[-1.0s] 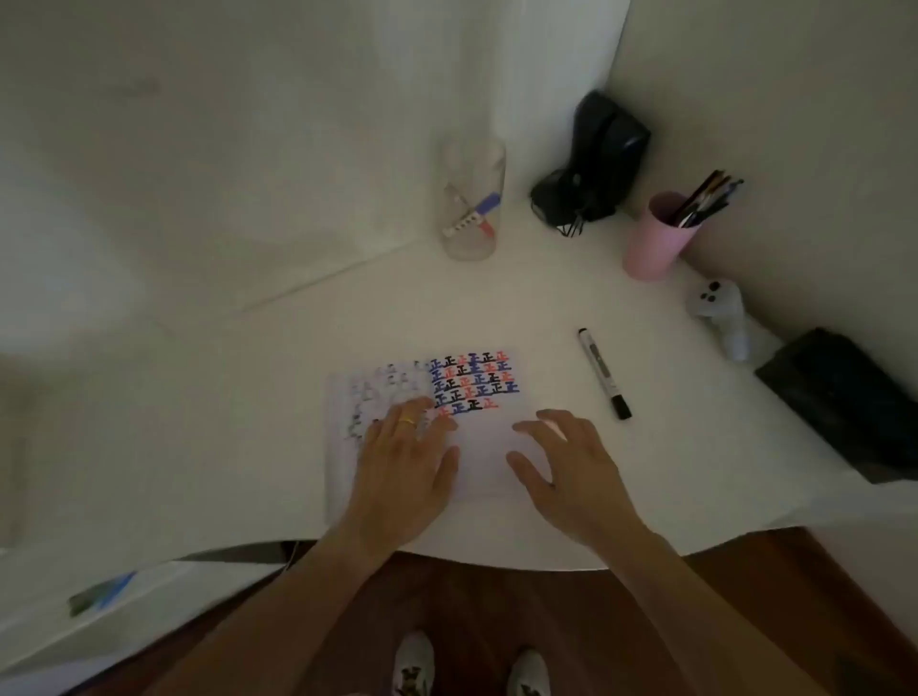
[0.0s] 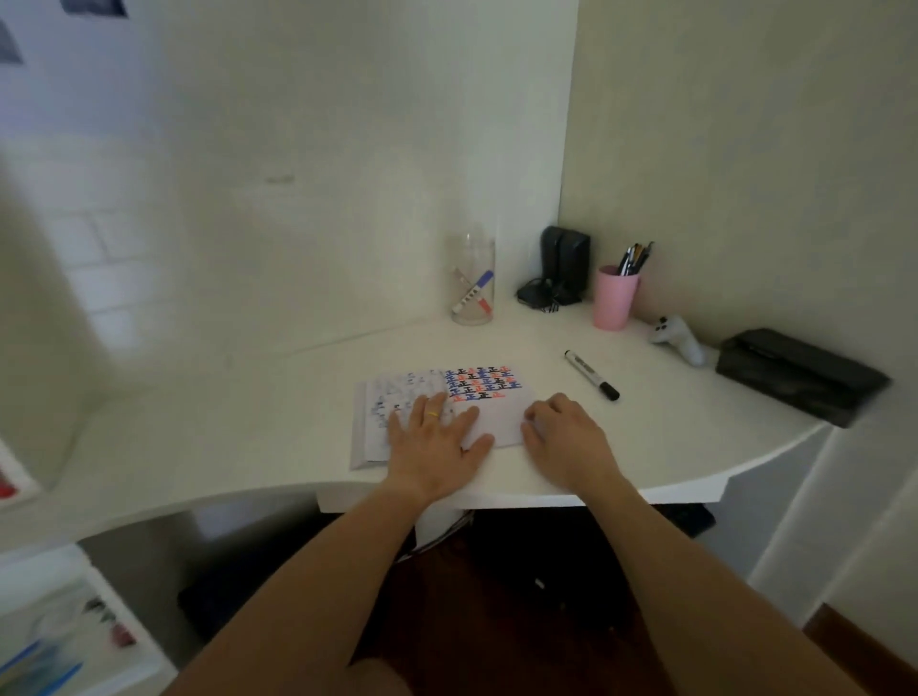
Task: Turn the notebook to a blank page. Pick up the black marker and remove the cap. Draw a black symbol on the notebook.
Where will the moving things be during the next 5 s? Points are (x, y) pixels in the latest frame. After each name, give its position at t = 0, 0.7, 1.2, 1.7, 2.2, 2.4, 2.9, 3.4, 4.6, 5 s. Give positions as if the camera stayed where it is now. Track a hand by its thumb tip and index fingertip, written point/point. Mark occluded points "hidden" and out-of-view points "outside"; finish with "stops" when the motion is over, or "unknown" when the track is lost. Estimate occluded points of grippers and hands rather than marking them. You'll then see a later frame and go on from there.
black whiteboard marker: (590, 375) (581, 365) (524, 342) (518, 356) (518, 337) (518, 336) (522, 338) (557, 353) (559, 366) (562, 365)
black marker cap: (608, 390) (560, 379) (528, 371) (480, 368) (484, 356) (490, 354) (494, 354) (464, 373) stops
left hand: (488, 437)/(472, 409) (478, 385)/(483, 377) (487, 385)/(485, 362) (487, 369)/(481, 362) (492, 350)/(481, 366) (489, 339)/(476, 363) (488, 337)/(475, 363) (477, 370)/(478, 368) stops
right hand: (527, 423)/(533, 420) (578, 377)/(573, 363) (522, 344)/(522, 322) (499, 355)/(495, 357) (503, 337)/(496, 351) (503, 333)/(495, 343) (513, 326)/(507, 344) (528, 359)/(523, 360) (526, 381)/(523, 382) (528, 379)/(526, 379)

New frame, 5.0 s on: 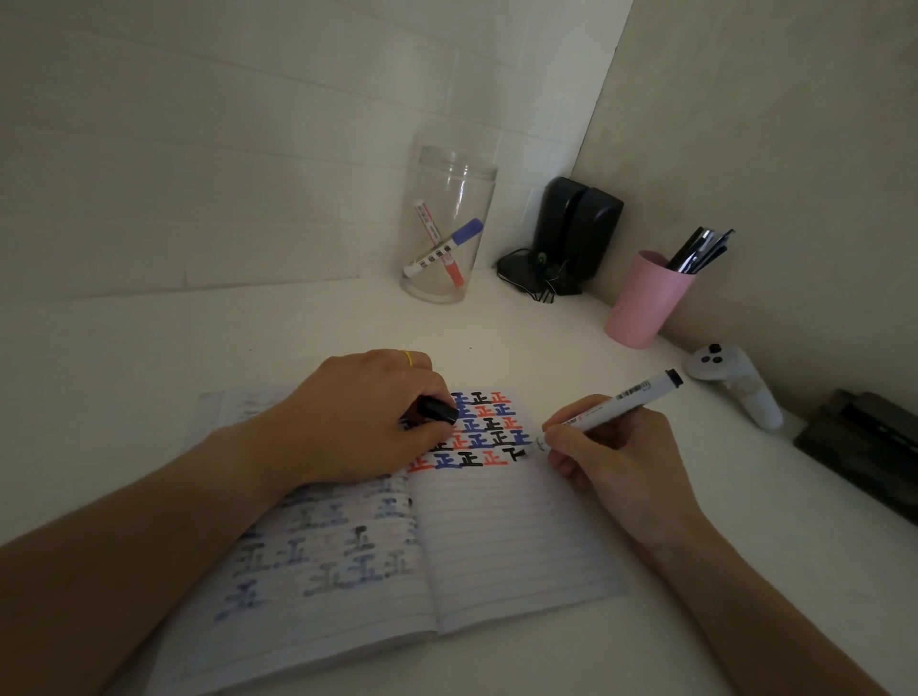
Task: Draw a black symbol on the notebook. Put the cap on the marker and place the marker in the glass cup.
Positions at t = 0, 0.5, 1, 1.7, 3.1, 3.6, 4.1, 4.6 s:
black whiteboard marker: (605, 413) (599, 417) (606, 412) (571, 331) (536, 349) (528, 354) (462, 329) (508, 66)
black marker cap: (435, 410) (433, 410) (436, 411) (440, 364) (452, 357) (451, 356) (406, 317) outside
left hand: (459, 421)/(458, 404) (458, 419)/(460, 404) (459, 423)/(460, 408) (441, 368)/(455, 348) (441, 345)/(454, 362) (446, 343)/(454, 363) (422, 324)/(427, 304) (371, 290)/(357, 243)
right hand: (549, 435)/(548, 438) (542, 439)/(538, 442) (548, 438)/(548, 443) (549, 324)/(528, 316) (517, 357)/(500, 344) (512, 352)/(491, 342) (465, 385)/(481, 359) (497, 97)/outside

